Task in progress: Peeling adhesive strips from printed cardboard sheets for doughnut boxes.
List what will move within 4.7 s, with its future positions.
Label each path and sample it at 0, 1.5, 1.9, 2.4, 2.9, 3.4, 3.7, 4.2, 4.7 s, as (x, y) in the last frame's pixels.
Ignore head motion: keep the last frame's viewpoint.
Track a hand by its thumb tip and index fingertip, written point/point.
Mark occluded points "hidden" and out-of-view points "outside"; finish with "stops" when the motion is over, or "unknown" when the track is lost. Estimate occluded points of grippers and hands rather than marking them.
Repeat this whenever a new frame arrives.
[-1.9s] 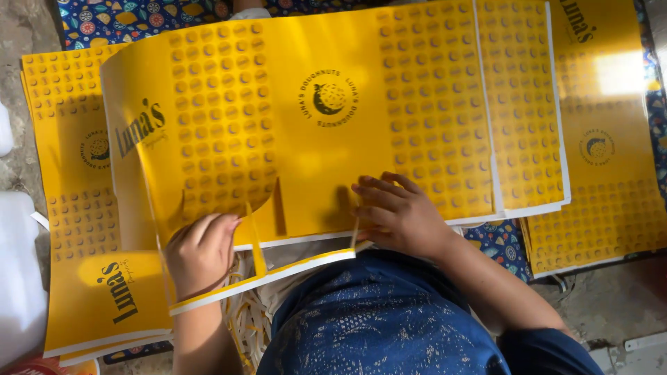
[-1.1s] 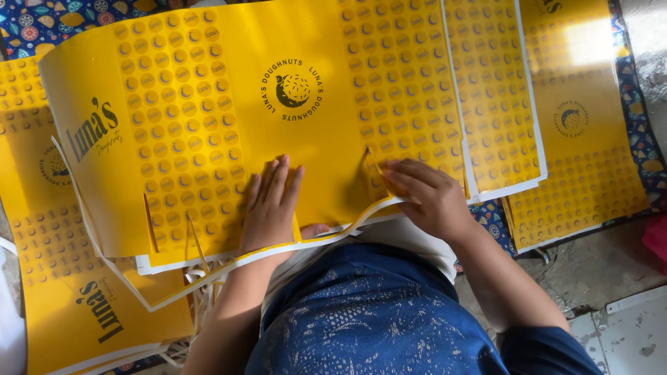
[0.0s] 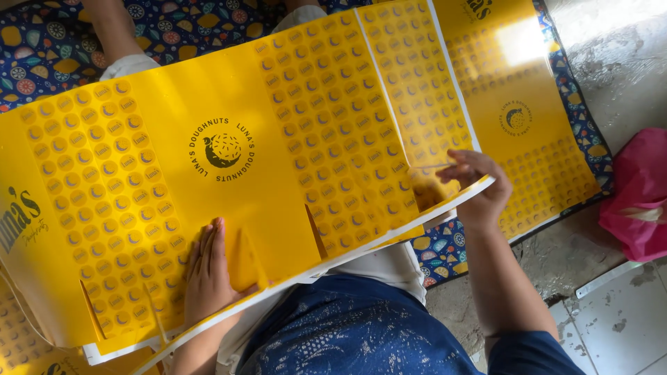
yellow printed doughnut box sheet: (167, 182) (157, 181) (159, 178) (162, 182) (163, 213) stops
long white and yellow strip: (313, 273) (324, 252) (340, 247) (363, 248) (246, 237) outside (210, 344) (215, 255) (217, 267)
left hand: (270, 280)/(218, 224) (325, 240)/(300, 184) (328, 241)/(300, 182) (331, 261)/(299, 185) (34, 330)/(19, 286) outside outside (228, 246)/(240, 229) (206, 224)/(212, 212)
right hand: (461, 169)/(464, 164) (391, 94)/(388, 76) (362, 62)/(370, 60) outside (518, 43)/(510, 25) (232, 317)/(192, 305) (219, 230)/(209, 225) (260, 124)/(277, 134) (327, 179)/(354, 176)

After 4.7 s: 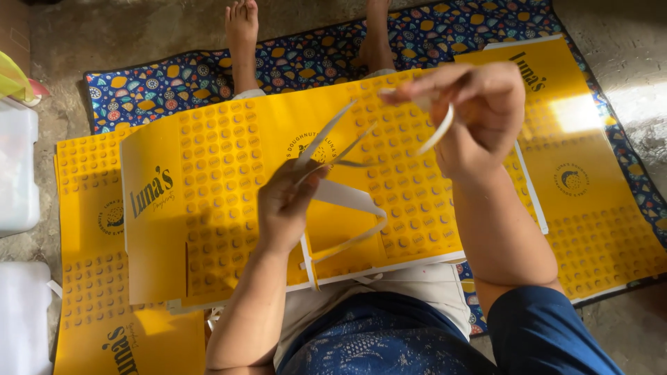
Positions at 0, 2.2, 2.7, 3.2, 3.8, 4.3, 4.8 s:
long white and yellow strip: (333, 191) (357, 216) (245, 174) (294, 236) (335, 230) (349, 194) (265, 199)
left hand: (315, 179)/(322, 170) (358, 235)/(369, 253) (159, 168)/(181, 169) (244, 163)/(303, 137) (371, 247)/(363, 196) (324, 233)/(328, 243) (162, 175)/(183, 171)

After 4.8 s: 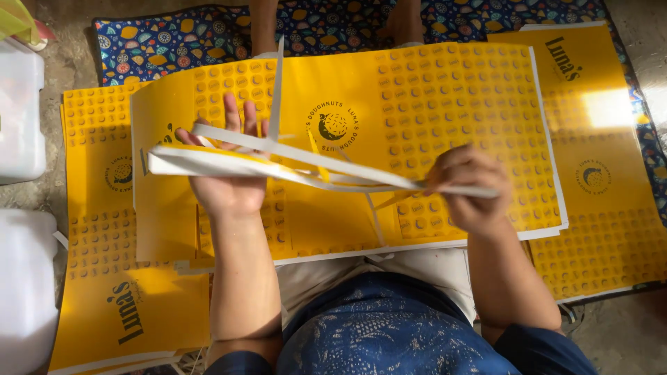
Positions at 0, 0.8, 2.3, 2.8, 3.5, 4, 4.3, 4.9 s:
long white and yellow strip: (287, 167) (300, 196) (334, 235) (329, 250) (191, 298) (223, 322) hidden hidden
left hand: (178, 131)/(200, 129) (216, 140)/(246, 145) (371, 196)/(360, 226) (375, 232)/(361, 249) (160, 349)/outside (254, 349)/(222, 354) (264, 335)/(224, 332) (248, 347)/(203, 357)
right hand: (442, 179)/(435, 185) (384, 266)/(395, 142) (365, 193)/(350, 203) (354, 219)/(349, 215) (230, 249)/(227, 261) (241, 294)/(238, 290) (257, 301)/(235, 281) (232, 308)/(211, 290)

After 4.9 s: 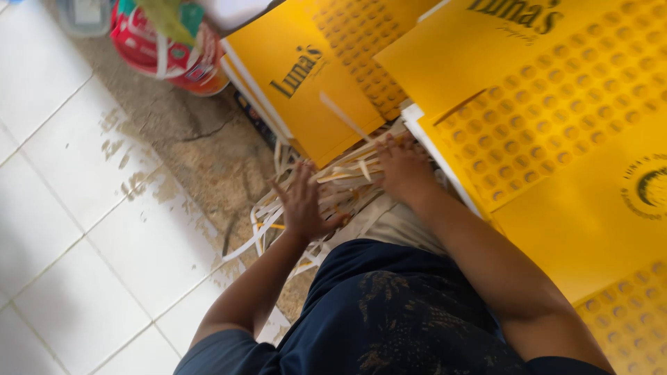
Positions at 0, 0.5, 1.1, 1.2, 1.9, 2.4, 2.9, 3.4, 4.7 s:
yellow printed doughnut box sheet: (589, 154) (589, 154) (589, 154) (589, 154) (589, 154) (624, 159) (626, 158) (644, 153) (629, 216)
left hand: (351, 212)/(325, 177) (527, 154)/(540, 121) (557, 219)/(591, 176) (552, 219)/(590, 177) (564, 223)/(597, 178) (560, 222)/(592, 177) (558, 209)/(594, 164) (408, 19)/(383, 24) (458, 83)/(463, 53)
right hand: (376, 179)/(376, 148) (597, 212)/(637, 191) (662, 324)/outside (608, 277)/(659, 263) outside outside outside outside (491, 241)/(477, 218)

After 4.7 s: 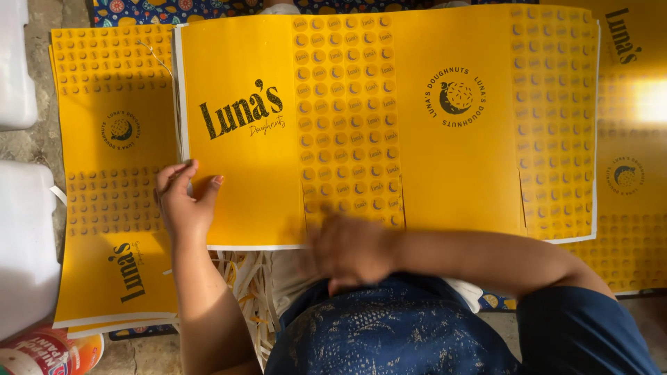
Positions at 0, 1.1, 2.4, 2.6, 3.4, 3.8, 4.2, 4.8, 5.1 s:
yellow printed doughnut box sheet: (401, 123) (398, 122) (400, 130) (400, 130) (400, 130) (397, 131) (395, 122) (391, 125) (385, 124)
left hand: (220, 178)/(195, 163) (223, 181)/(187, 163) (195, 152)/(195, 145) (187, 159)/(188, 154) (160, 155)/(161, 151) (202, 171)/(173, 139) (201, 176)/(172, 147) (204, 182)/(188, 162) (207, 183)/(196, 168)
right hand: (330, 292)/(312, 278) (340, 164)/(345, 108) (302, 170)/(299, 153) (301, 166)/(299, 152) (299, 168)/(301, 158) (297, 169)/(299, 157) (257, 217)/(227, 187) (146, 55)/outside (154, 45)/(152, 37)

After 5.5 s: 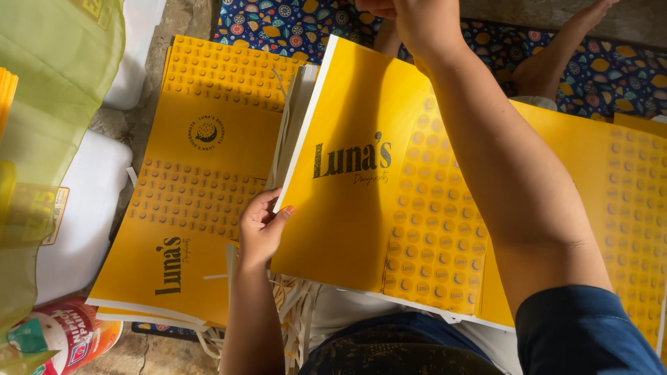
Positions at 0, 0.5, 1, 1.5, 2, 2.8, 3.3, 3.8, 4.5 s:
left hand: (290, 208)/(281, 191) (291, 212)/(283, 194) (291, 214)/(282, 196) (290, 217)/(282, 201) (291, 217)/(283, 199) (291, 219)/(280, 198) (245, 205)/(289, 177) (225, 204)/(268, 177) (293, 208)/(286, 181)
right hand: outside (291, 104)/(302, 74) (296, 180)/(272, 144) (310, 79)/(306, 79) (314, 57)/(323, 75) (307, 97)/(311, 106) (288, 207)/(281, 161) (322, 331)/(295, 331) (397, 229)/(388, 226)

